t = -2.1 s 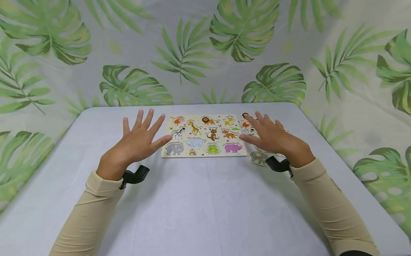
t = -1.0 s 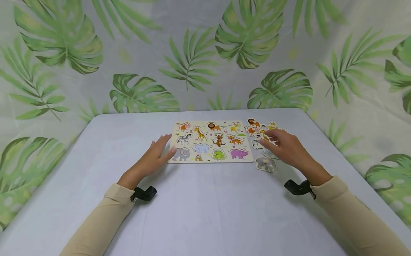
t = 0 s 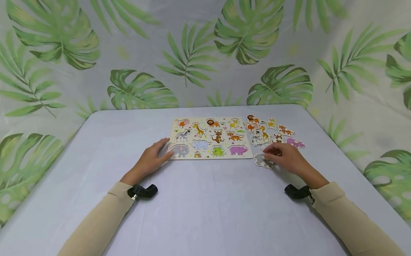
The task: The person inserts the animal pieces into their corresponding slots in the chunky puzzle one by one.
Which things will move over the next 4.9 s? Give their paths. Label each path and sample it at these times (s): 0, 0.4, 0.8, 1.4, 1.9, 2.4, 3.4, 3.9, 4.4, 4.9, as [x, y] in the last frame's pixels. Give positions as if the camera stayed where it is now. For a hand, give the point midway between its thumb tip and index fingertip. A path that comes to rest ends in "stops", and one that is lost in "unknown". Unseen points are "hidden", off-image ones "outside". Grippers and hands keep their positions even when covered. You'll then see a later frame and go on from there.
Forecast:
gray elephant puzzle piece: [264, 161] [264, 161] [264, 160] [263, 160] [263, 160] [263, 160] [263, 160] [259, 160] [249, 157] [234, 150]
right hand: [266, 154] [266, 156] [266, 158] [265, 158] [265, 158] [265, 157] [266, 157] [262, 156] [252, 153] [237, 147]

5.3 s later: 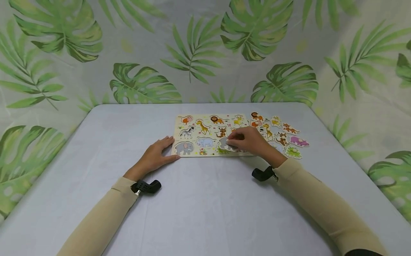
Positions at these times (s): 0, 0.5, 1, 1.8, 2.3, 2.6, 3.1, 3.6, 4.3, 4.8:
gray elephant puzzle piece: [229, 144] [215, 142] [204, 144] [191, 144] [186, 144] [184, 145] stops
right hand: [230, 142] [217, 140] [206, 141] [195, 140] [190, 140] [188, 141] [186, 142] stops

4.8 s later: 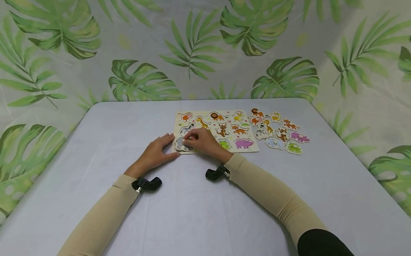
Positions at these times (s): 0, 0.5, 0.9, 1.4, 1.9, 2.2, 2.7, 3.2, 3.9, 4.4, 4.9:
right hand: [187, 141] [186, 141] [186, 142] [186, 142] [185, 142] [185, 142] [185, 141] [187, 138] [193, 135] [209, 133] [222, 131]

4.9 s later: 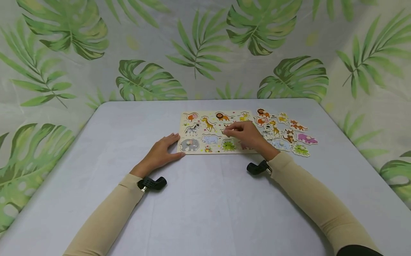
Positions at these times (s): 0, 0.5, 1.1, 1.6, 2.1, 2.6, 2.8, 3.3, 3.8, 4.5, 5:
right hand: [227, 131] [242, 129] [259, 124] [267, 124] [270, 125] [269, 128] stops

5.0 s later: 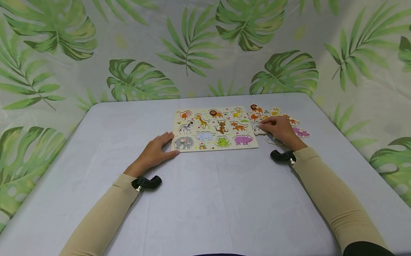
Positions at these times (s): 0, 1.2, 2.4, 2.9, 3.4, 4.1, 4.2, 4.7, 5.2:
zebra puzzle piece: [260, 129] [260, 128] [235, 120] [225, 118] [215, 115] [201, 116] [199, 116] [193, 116] [185, 117]
right hand: [262, 124] [262, 123] [238, 116] [229, 113] [218, 112] [205, 111] [203, 111] [197, 111] [191, 113]

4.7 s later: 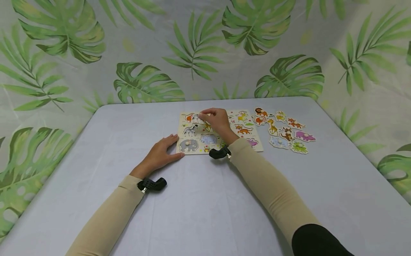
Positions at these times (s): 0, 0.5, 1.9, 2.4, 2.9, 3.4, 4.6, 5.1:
zebra puzzle piece: [198, 119] [191, 120] [188, 126] [189, 127] [189, 128] stops
right hand: [203, 114] [196, 116] [193, 121] [195, 122] [195, 124] stops

